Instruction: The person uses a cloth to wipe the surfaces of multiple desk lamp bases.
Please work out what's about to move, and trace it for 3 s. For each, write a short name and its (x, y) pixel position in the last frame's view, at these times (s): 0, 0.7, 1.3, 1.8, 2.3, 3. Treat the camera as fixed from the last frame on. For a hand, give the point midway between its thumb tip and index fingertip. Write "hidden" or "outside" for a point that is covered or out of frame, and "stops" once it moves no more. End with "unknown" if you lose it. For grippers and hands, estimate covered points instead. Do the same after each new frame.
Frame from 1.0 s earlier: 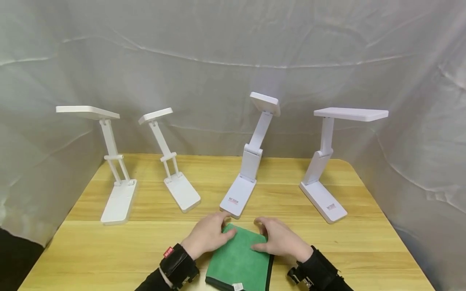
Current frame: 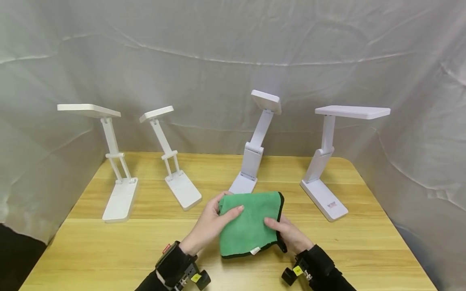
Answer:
green cloth with black trim: (250, 224) (244, 218) (239, 214) (239, 216) (241, 216) (253, 206)
white folding desk lamp with twin-rod stem: (114, 155) (114, 155) (114, 155) (115, 157) (120, 176) (146, 198)
left hand: (242, 205) (216, 195) (109, 168) (127, 163) (137, 185) (167, 205)
right hand: (261, 213) (254, 216) (247, 211) (247, 213) (249, 214) (260, 205)

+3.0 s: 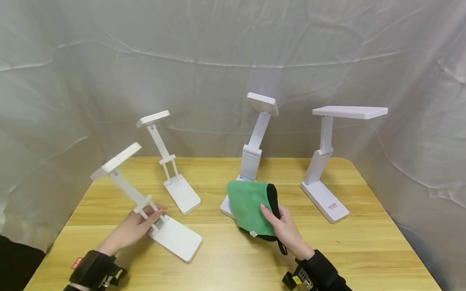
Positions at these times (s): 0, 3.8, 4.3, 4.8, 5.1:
green cloth with black trim: (252, 209) (247, 242) (241, 248) (232, 242) (251, 240)
white folding desk lamp with twin-rod stem: (143, 203) (198, 208) stops
left hand: (166, 210) (214, 233) stops
right hand: (259, 207) (237, 254) (234, 257) (224, 258) (239, 252)

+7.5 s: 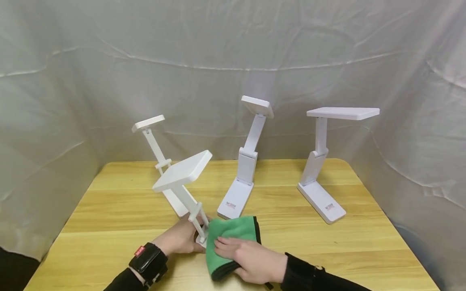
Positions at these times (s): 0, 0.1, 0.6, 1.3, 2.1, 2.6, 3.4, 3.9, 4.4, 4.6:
green cloth with black trim: (232, 245) (237, 247) (232, 238) (233, 242) (240, 252) (239, 245) (249, 248) (225, 241) (231, 250) (226, 241)
left hand: (212, 238) (211, 238) (213, 238) (212, 237) (210, 237) (211, 237) (208, 233) (203, 232) stops
right hand: (226, 257) (231, 259) (225, 251) (226, 256) (234, 263) (232, 258) (238, 254) (217, 237) (221, 244) (217, 236)

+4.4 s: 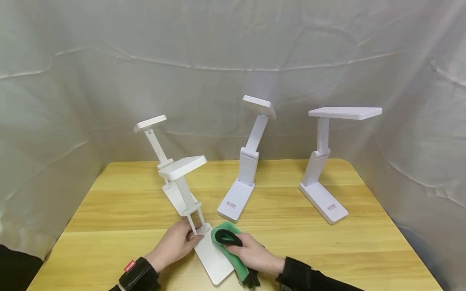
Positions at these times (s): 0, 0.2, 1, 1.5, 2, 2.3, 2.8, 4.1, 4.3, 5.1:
green cloth with black trim: (233, 250) (227, 241) (237, 254) (229, 242) (228, 240) (239, 254) (229, 241) (229, 239) (237, 246) (241, 259)
right hand: (223, 244) (218, 235) (226, 249) (220, 240) (219, 240) (226, 254) (218, 242) (218, 239) (228, 255) (229, 276)

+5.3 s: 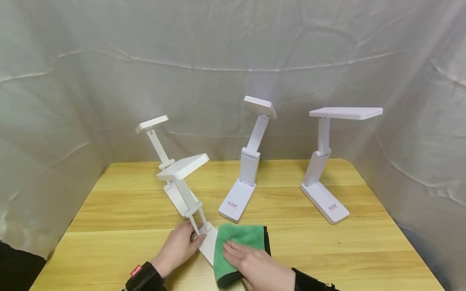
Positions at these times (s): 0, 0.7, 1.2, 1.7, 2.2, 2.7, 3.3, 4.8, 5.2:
green cloth with black trim: (241, 253) (245, 247) (240, 243) (254, 244) (247, 249) (237, 242) (235, 239) (243, 245) (236, 232)
left hand: (206, 232) (209, 240) (213, 238) (209, 238) stops
right hand: (233, 261) (237, 260) (231, 256) (243, 254) (238, 260) (228, 256) (225, 254) (234, 255) (227, 245)

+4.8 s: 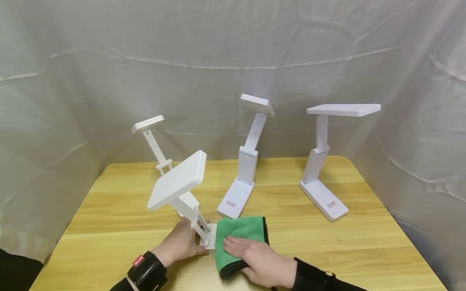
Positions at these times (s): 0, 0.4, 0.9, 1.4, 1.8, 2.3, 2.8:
green cloth with black trim: (242, 244) (235, 232) (251, 231) (249, 240) (234, 235) (245, 228) (249, 239)
right hand: (233, 254) (226, 245) (238, 243) (239, 251) (225, 249) (235, 239) (239, 250)

